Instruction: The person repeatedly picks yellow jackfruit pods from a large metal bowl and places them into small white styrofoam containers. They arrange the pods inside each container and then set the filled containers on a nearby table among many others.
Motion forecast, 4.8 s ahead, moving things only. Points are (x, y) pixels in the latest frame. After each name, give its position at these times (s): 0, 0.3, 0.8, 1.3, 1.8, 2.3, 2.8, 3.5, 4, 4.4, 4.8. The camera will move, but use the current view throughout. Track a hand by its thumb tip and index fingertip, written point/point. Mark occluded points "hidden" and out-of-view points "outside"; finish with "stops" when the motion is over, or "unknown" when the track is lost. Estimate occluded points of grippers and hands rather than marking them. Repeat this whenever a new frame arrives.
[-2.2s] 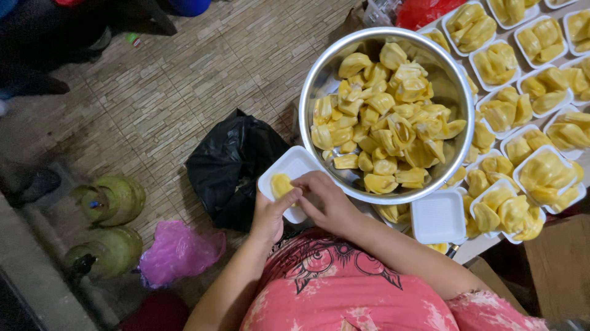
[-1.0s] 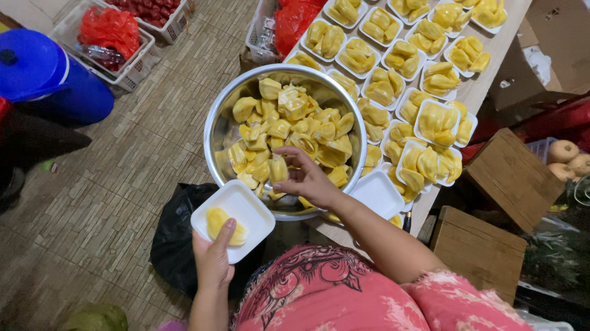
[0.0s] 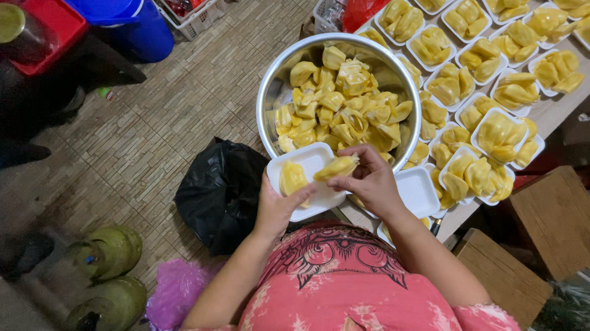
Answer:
white styrofoam tray: (307, 181) (297, 183) (297, 190) (244, 178) (241, 199) (254, 205) (242, 210) (257, 197) (265, 203) (240, 202) (250, 195)
yellow jackfruit pod: (293, 182) (286, 185) (284, 192) (231, 186) (233, 201) (247, 209) (234, 215) (248, 202) (256, 208) (231, 210) (238, 199)
yellow jackfruit pod: (336, 168) (310, 175) (307, 181) (251, 169) (250, 189) (252, 194) (244, 201) (261, 189) (269, 195) (242, 194) (252, 185)
yellow jackfruit pod: hidden hidden hidden hidden hidden hidden (303, 142) (292, 169) (277, 179) (255, 178) (265, 170)
left hand: (315, 188)/(286, 162) (306, 183)/(279, 164) (301, 184)/(280, 169) (247, 174)/(218, 162) (261, 193)/(224, 181) (265, 198)/(240, 185) (248, 202)/(227, 192) (269, 190)/(245, 177) (279, 199)/(253, 184) (250, 200)/(225, 184) (259, 209)/(231, 181)
right hand: (332, 182)/(342, 153) (323, 179)/(324, 176) (362, 163)/(356, 165) (392, 194)/(389, 183) (262, 208)/(246, 187) (263, 203)/(256, 184) (310, 146)/(298, 134) (288, 179)/(299, 154) (281, 188)/(281, 175) (324, 163)/(315, 156) (319, 172)/(309, 157)

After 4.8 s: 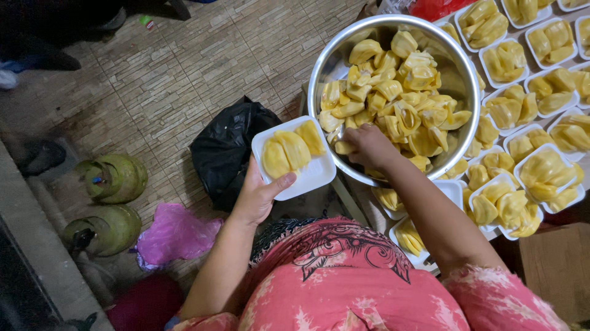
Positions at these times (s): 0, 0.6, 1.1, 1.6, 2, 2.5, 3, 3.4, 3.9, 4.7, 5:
white styrofoam tray: (294, 158) (319, 161) (346, 162) (437, 170) (519, 121) (496, 92) (507, 87) stops
white styrofoam tray: (446, 197) (446, 197) (446, 197) (446, 197) (446, 197) (446, 197) (446, 197) (433, 205) (439, 205) (339, 167) (339, 171)
yellow jackfruit pod: (276, 160) (303, 158) (333, 161) (429, 166) (512, 112) (490, 81) hidden hidden hidden hidden hidden
yellow jackfruit pod: (293, 150) (323, 150) (352, 155) (450, 165) (532, 116) (505, 86) hidden hidden hidden hidden hidden
yellow jackfruit pod: (311, 138) (341, 144) (372, 148) (470, 166) (543, 127) (516, 95) hidden hidden hidden hidden hidden
yellow jackfruit pod: (345, 146) (335, 183) (379, 184) (451, 195) (514, 137) (490, 102) hidden hidden hidden hidden hidden
left hand: (294, 175)/(272, 140) (319, 175)/(303, 141) (348, 173)/(331, 139) (436, 153)/(424, 135) (447, 151)/(441, 142) (350, 155)/(357, 146) (351, 156)/(352, 144) (371, 170)/(372, 155) (371, 178)/(373, 163) (331, 169)/(324, 150) (327, 171)/(321, 152)
right hand: (352, 158)/(347, 140) (340, 190)/(341, 179) (379, 197)/(376, 194) (465, 192)/(466, 178) (527, 145)/(535, 138) (497, 110)/(505, 107) (473, 165)/(484, 159) (458, 220)/(469, 220) (468, 223)/(476, 223) (410, 134)/(407, 118) (408, 125)/(413, 115)

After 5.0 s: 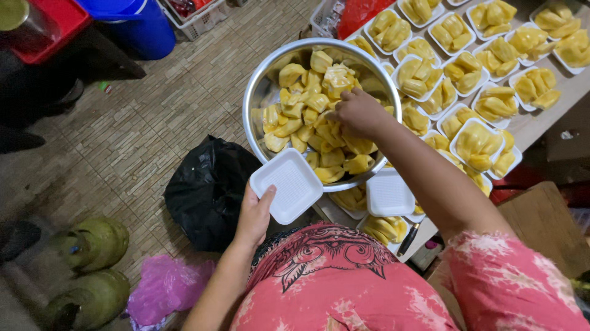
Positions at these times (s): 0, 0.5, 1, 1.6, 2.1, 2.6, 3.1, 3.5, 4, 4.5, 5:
white styrofoam tray: (287, 186) (301, 177) (296, 181) (302, 175) (284, 180) (291, 179) (301, 177) (303, 163) (306, 170) (316, 169) (309, 176)
yellow jackfruit pod: (336, 114) (323, 131) (285, 190) (295, 185) (275, 190) (281, 188) (292, 186) (295, 181) (296, 179) hidden hidden
yellow jackfruit pod: hidden hidden (353, 140) (312, 169) (384, 114) (387, 125) (388, 130) (298, 172) (303, 174) (308, 182) (319, 160)
left hand: (272, 188)/(264, 172) (277, 166)/(279, 155) (284, 176)/(277, 162) (284, 169)/(284, 154) (278, 184)/(263, 168) (285, 182)/(271, 166) (290, 174)/(280, 159) (279, 166)/(276, 153) (306, 174)/(289, 154) (289, 176)/(290, 160) (282, 178)/(286, 163)
right hand: (340, 130)/(341, 120) (323, 136)/(332, 127) (354, 143)/(357, 133) (311, 175)/(312, 167) (383, 118)/(385, 100) (391, 129)/(402, 120) (392, 139)/(405, 137) (298, 194)/(307, 185) (298, 193)/(309, 159) (306, 196)/(306, 170) (314, 171)/(326, 140)

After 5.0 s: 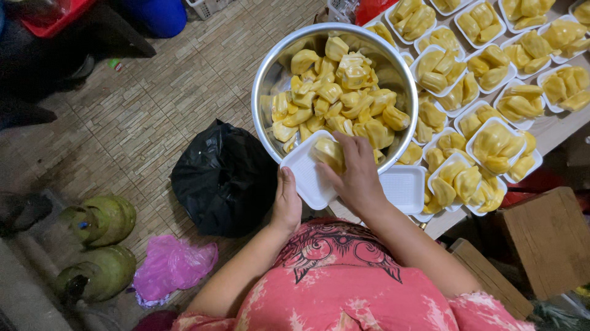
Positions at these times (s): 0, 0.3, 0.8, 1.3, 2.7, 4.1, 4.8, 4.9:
white styrofoam tray: (316, 169) (315, 171) (298, 172) (299, 170) (306, 166) (281, 158) stops
yellow jackfruit pod: (328, 154) (328, 154) (311, 160) (311, 158) (319, 148) (291, 138) (291, 135) (293, 133)
yellow jackfruit pod: (395, 118) (395, 118) (392, 116) (392, 120) (298, 169) (281, 156) stops
yellow jackfruit pod: hidden hidden hidden hidden hidden (339, 130) (329, 144) (312, 165)
left hand: (288, 170)/(294, 155) (287, 172)/(294, 156) (261, 172)/(275, 158) (262, 169)/(276, 157) (279, 175)/(280, 160) (275, 163)/(259, 148) (278, 159)/(260, 145) (280, 156)/(262, 144)
right hand: (322, 164)/(336, 133) (316, 163)/(332, 136) (391, 136)/(400, 106) (389, 141)/(388, 110) (298, 174)/(304, 168) (334, 138)/(344, 119) (330, 162)/(328, 123) (309, 181)/(310, 139)

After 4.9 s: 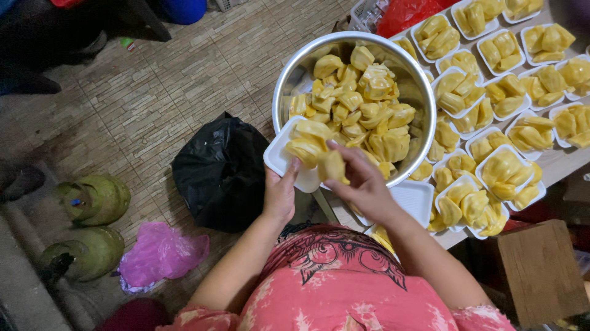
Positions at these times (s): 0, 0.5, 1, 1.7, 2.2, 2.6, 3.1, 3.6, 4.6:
white styrofoam tray: (301, 154) (306, 153) (309, 158) (297, 169) (283, 163) (284, 160) (300, 163) (319, 170) (474, 157)
yellow jackfruit pod: (313, 133) (319, 133) (322, 142) (315, 154) (300, 150) (302, 146) (324, 144) (345, 157) (497, 158)
yellow jackfruit pod: (303, 151) (311, 152) (311, 158) (292, 161) (276, 155) (278, 150) (299, 151) (315, 159) (476, 151)
yellow jackfruit pod: (332, 167) (299, 167) (296, 169) (281, 174) (266, 168) (265, 163) (281, 160) (297, 167) (460, 150)
yellow jackfruit pod: hidden hidden hidden hidden (351, 102) (342, 105) (292, 178) (317, 189) (473, 173)
left hand: (298, 155)/(281, 141) (273, 159)/(282, 147) (274, 161)/(286, 149) (294, 170)/(278, 152) (274, 161)/(263, 147) (292, 173)/(270, 140) (287, 163)/(285, 139) (316, 178)/(305, 145) (506, 156)/(451, 136)
right hand: (326, 183)/(333, 142) (306, 182)/(310, 171) (313, 184)/(307, 185) (330, 175)/(331, 167) (347, 102)/(352, 91) (334, 115)/(346, 97) (307, 183)/(298, 186) (364, 170)/(372, 141) (487, 174)/(503, 143)

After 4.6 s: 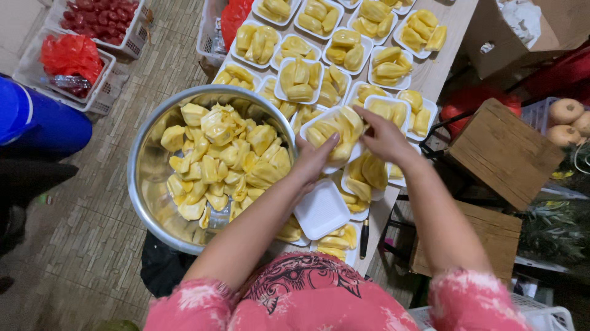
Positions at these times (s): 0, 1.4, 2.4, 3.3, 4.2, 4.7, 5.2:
white styrofoam tray: (321, 209) (321, 209) (320, 219) (190, 283) (202, 250) (191, 258) (185, 281)
yellow jackfruit pod: (348, 127) (335, 114) hidden hidden hidden hidden hidden
yellow jackfruit pod: (340, 152) (346, 139) hidden hidden hidden hidden hidden
yellow jackfruit pod: hidden hidden hidden (252, 182) (180, 246) (180, 260) (171, 283)
left hand: (342, 130)/(305, 130) (317, 171)/(298, 153) (209, 268)/(199, 246) (167, 288)/(167, 274) (159, 250)/(183, 232) (192, 262)/(182, 237) (184, 293)/(171, 268)
right hand: (359, 140)/(350, 106) (354, 107)/(334, 89) (334, 198)/(333, 190) (253, 190)/(255, 174) (186, 260)/(184, 236) (194, 242)/(169, 246) (176, 225)/(164, 228)

